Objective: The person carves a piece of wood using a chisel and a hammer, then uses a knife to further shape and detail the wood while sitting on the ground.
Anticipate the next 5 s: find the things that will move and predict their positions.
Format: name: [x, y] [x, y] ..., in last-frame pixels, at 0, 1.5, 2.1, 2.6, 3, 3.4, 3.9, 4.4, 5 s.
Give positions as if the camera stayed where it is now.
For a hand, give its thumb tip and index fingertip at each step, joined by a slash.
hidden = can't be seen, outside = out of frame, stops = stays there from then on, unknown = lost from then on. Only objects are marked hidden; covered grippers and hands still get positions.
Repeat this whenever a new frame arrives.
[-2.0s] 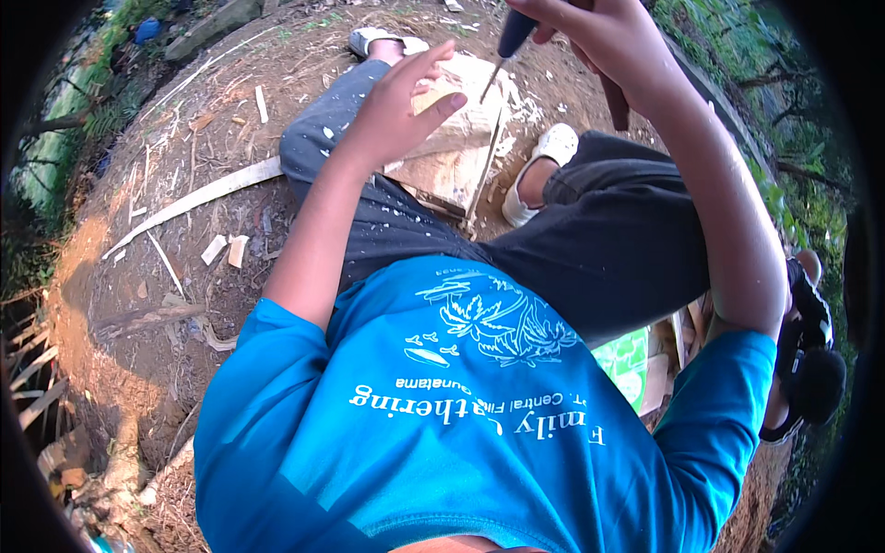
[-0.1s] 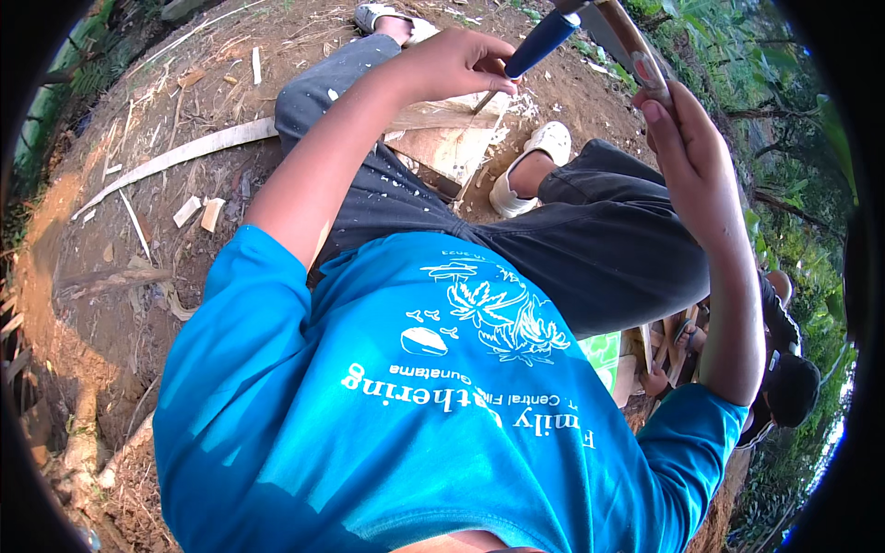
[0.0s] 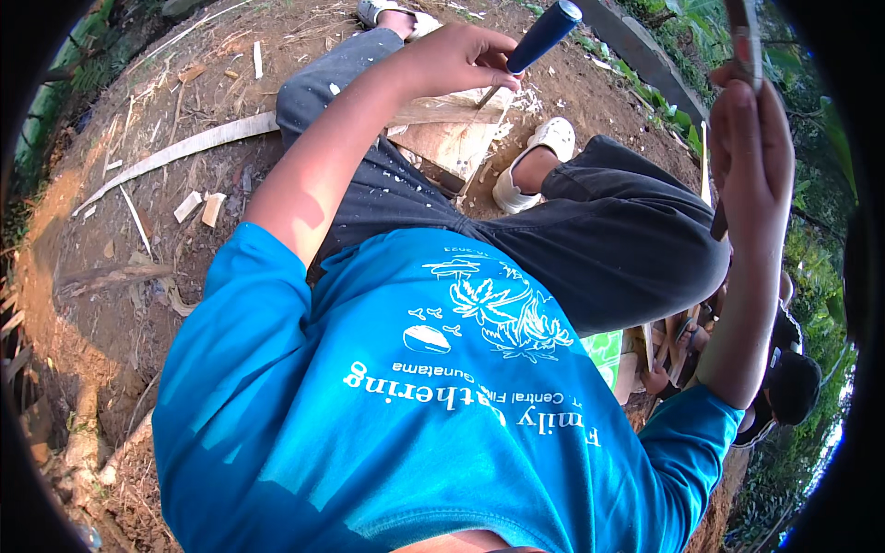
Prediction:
blue-handled chisel: [520, 61] [453, 26] [480, 33] [495, 42] [495, 44] [505, 48] [509, 55] [403, 44] [495, 45]
wooden-handled hammer: [747, 62] [610, 54] [634, 71] [697, 107] [707, 146] [659, 51] [631, 46] [627, 47] [710, 161]
left hand: [516, 88]/[520, 70] [470, 32]/[470, 33] [487, 47]/[487, 38] [499, 57]/[500, 49] [499, 60]/[501, 53] [506, 62]/[507, 55] [511, 75]/[510, 64] [424, 51]/[424, 44] [500, 62]/[498, 58]
right hand: [707, 88]/[686, 87] [588, 51]/[591, 70] [614, 62]/[603, 75] [689, 41]/[659, 51] [703, 37]/[685, 50] [666, 47]/[663, 64] [647, 50]/[654, 76] [624, 47]/[613, 68] [689, 31]/[665, 52]

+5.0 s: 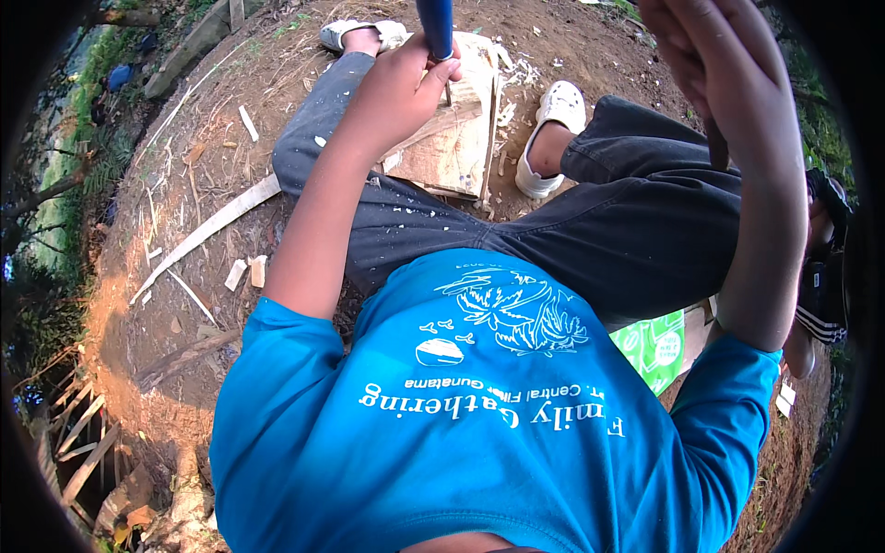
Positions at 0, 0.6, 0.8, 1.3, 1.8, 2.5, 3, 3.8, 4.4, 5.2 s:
blue-handled chisel: [440, 48] [437, 54] [434, 59] [352, 92] [431, 57] [443, 52] [460, 61] [450, 63] [443, 72] [451, 68]
wooden-handled hammer: [714, 131] [693, 135] [686, 137] [668, 141] [697, 145] [720, 149] [695, 88] [639, 3] [592, 13] outside
left hand: [452, 64]/[451, 59] [445, 71]/[446, 65] [444, 74]/[446, 69] [377, 88]/[373, 81] [445, 74]/[445, 68] [454, 66]/[452, 57] [469, 79]/[468, 65] [458, 84]/[456, 72] [456, 90]/[452, 76] [463, 83]/[456, 49]
right hand: outside [582, 1]/[603, 23] [571, 9]/[590, 29] outside/[554, 13] outside/[596, 6] outside/[660, 25] [636, 38]/[638, 55] [627, 51]/[618, 48] [599, 44]/[608, 62] [437, 22]/[467, 3]

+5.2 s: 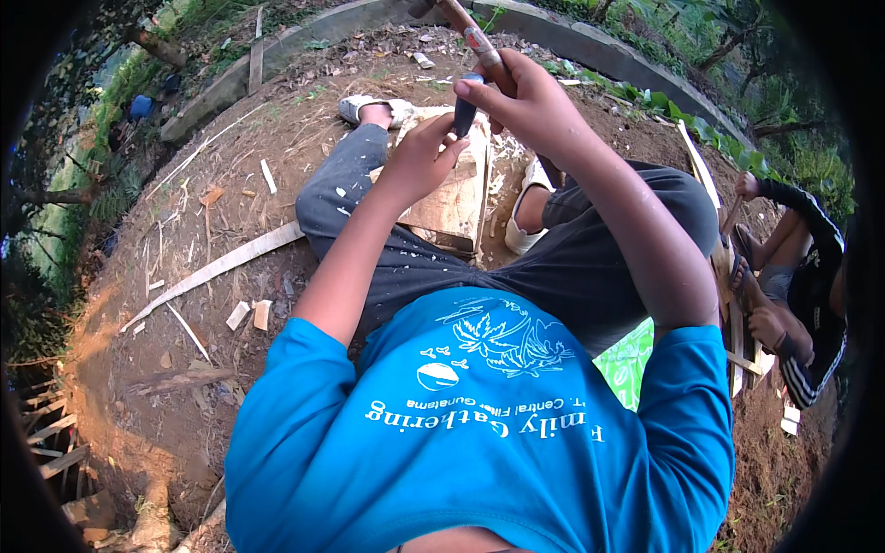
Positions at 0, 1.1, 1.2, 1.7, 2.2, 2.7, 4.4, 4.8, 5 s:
blue-handled chisel: [460, 129] [462, 130] [462, 131] [465, 132] [469, 134] [467, 147] [474, 128] stops
wooden-handled hammer: [488, 57] [499, 79] [500, 81] [500, 56] [497, 66] [493, 77] [491, 74] [500, 65] [497, 65]
right hand: [456, 89]/[474, 79] [466, 93]/[485, 85] [467, 88]/[485, 80] [468, 84]/[483, 79] [464, 94]/[486, 89] [462, 91]/[485, 87] [466, 111]/[481, 100] [489, 88]/[495, 98] [482, 84]/[489, 94]

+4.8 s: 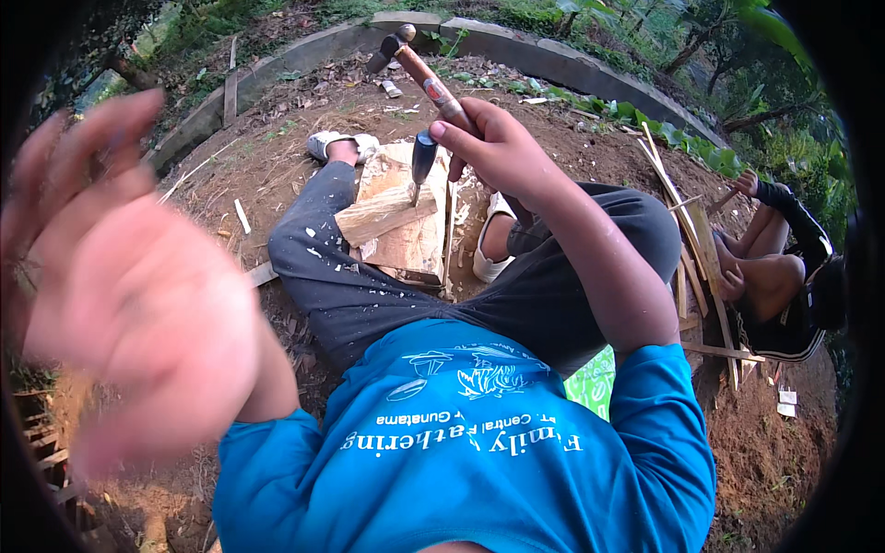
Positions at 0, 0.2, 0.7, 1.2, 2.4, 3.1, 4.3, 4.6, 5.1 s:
blue-handled chisel: [420, 173] [421, 170] [419, 167] [420, 167] [366, 145] [394, 146] [408, 170] stops
wooden-handled hammer: [448, 106] [444, 107] [524, 131] [507, 153] [528, 105] [525, 118] [515, 114] [504, 118] [504, 114]
left hand: [288, 178]/[207, 73] [417, 159]/[395, 120] [432, 171]/[426, 143] [431, 174]/[426, 148] [350, 111]/[356, 115] [392, 123]/[387, 111] [415, 169]/[408, 148] [417, 170]/[411, 150] [420, 174]/[412, 156]
right hand: [436, 132]/[446, 138] [429, 129]/[439, 136] [528, 151]/[539, 149] [519, 154]/[536, 152] [532, 129]/[534, 129] [531, 142]/[534, 138] [515, 168]/[523, 160] [507, 177]/[516, 168] [506, 167]/[515, 160]

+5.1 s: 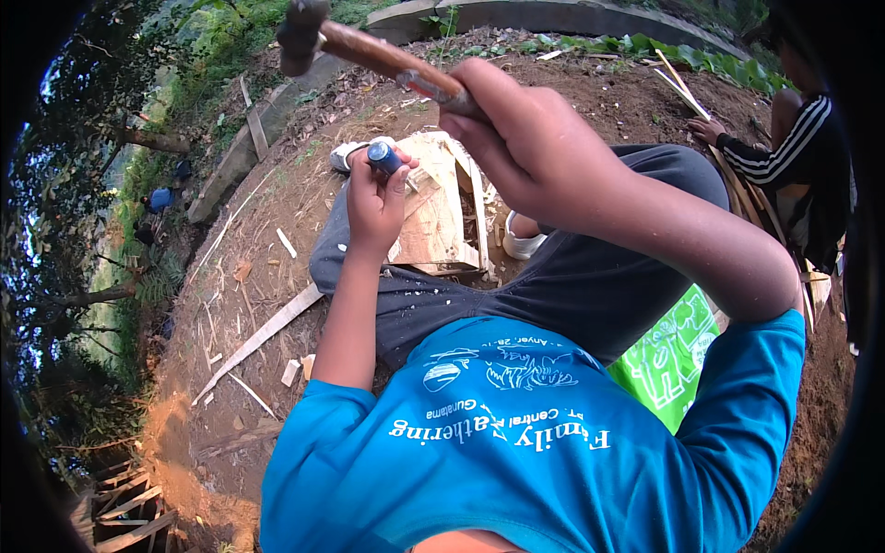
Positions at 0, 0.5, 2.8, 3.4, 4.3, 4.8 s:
blue-handled chisel: [396, 169] [384, 169] [454, 183] [450, 187] [443, 189] [471, 197]
wooden-handled hammer: [436, 90] [463, 116] [489, 115] [480, 111] [462, 116] [494, 47]
small notched wood piece: [413, 194] [413, 194] [412, 218] [406, 212] [406, 215] [392, 218]
left hand: [407, 170]/[395, 155] [393, 165]/[382, 153] [414, 241]/[392, 217] [391, 229]/[370, 213] [399, 232]/[365, 205] [471, 206]/[479, 193]
right hand: [456, 145]/[469, 133] [483, 142]/[493, 134] [485, 169]/[485, 145] [473, 173]/[479, 145] [460, 177]/[466, 146] [505, 67]/[494, 69]

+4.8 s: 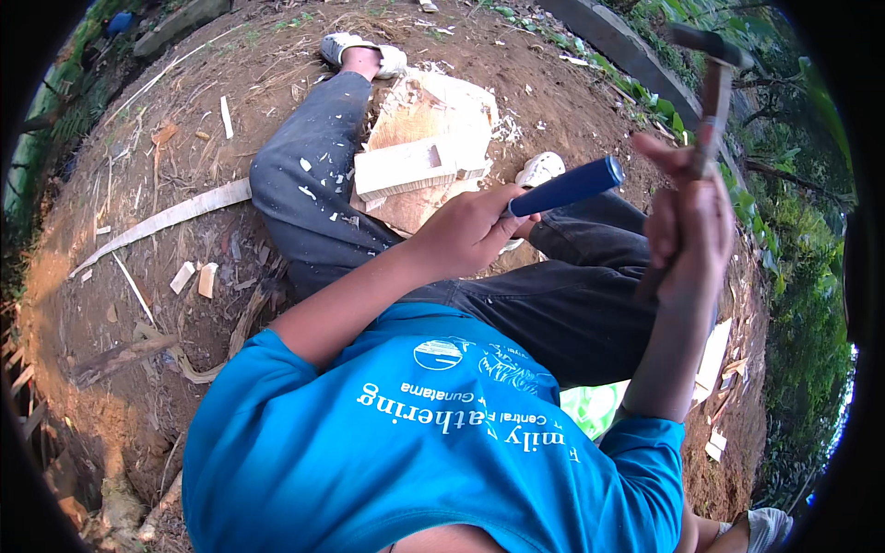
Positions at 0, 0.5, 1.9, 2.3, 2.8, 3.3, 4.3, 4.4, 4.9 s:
blue-handled chisel: [523, 206] [465, 235] [513, 185] [515, 143] [513, 155] [508, 165] [504, 150] [499, 152] [507, 165]
small notched wood piece: [413, 169] [413, 169] [413, 169] [420, 169] [430, 172] stops
left hand: [520, 217]/[531, 206] [462, 260]/[464, 227] [474, 198]/[470, 166] [423, 197]/[399, 145] [423, 194]/[409, 146] [425, 197]/[409, 149] [426, 200]/[405, 130] stops
right hand: [703, 182]/[677, 153] [685, 273]/[674, 272] [536, 204]/[502, 166] [564, 155]/[522, 140] [542, 167]/[501, 159] [529, 177]/[491, 166] [525, 160]/[490, 154] [516, 156]/[482, 151] [527, 178]/[498, 173]

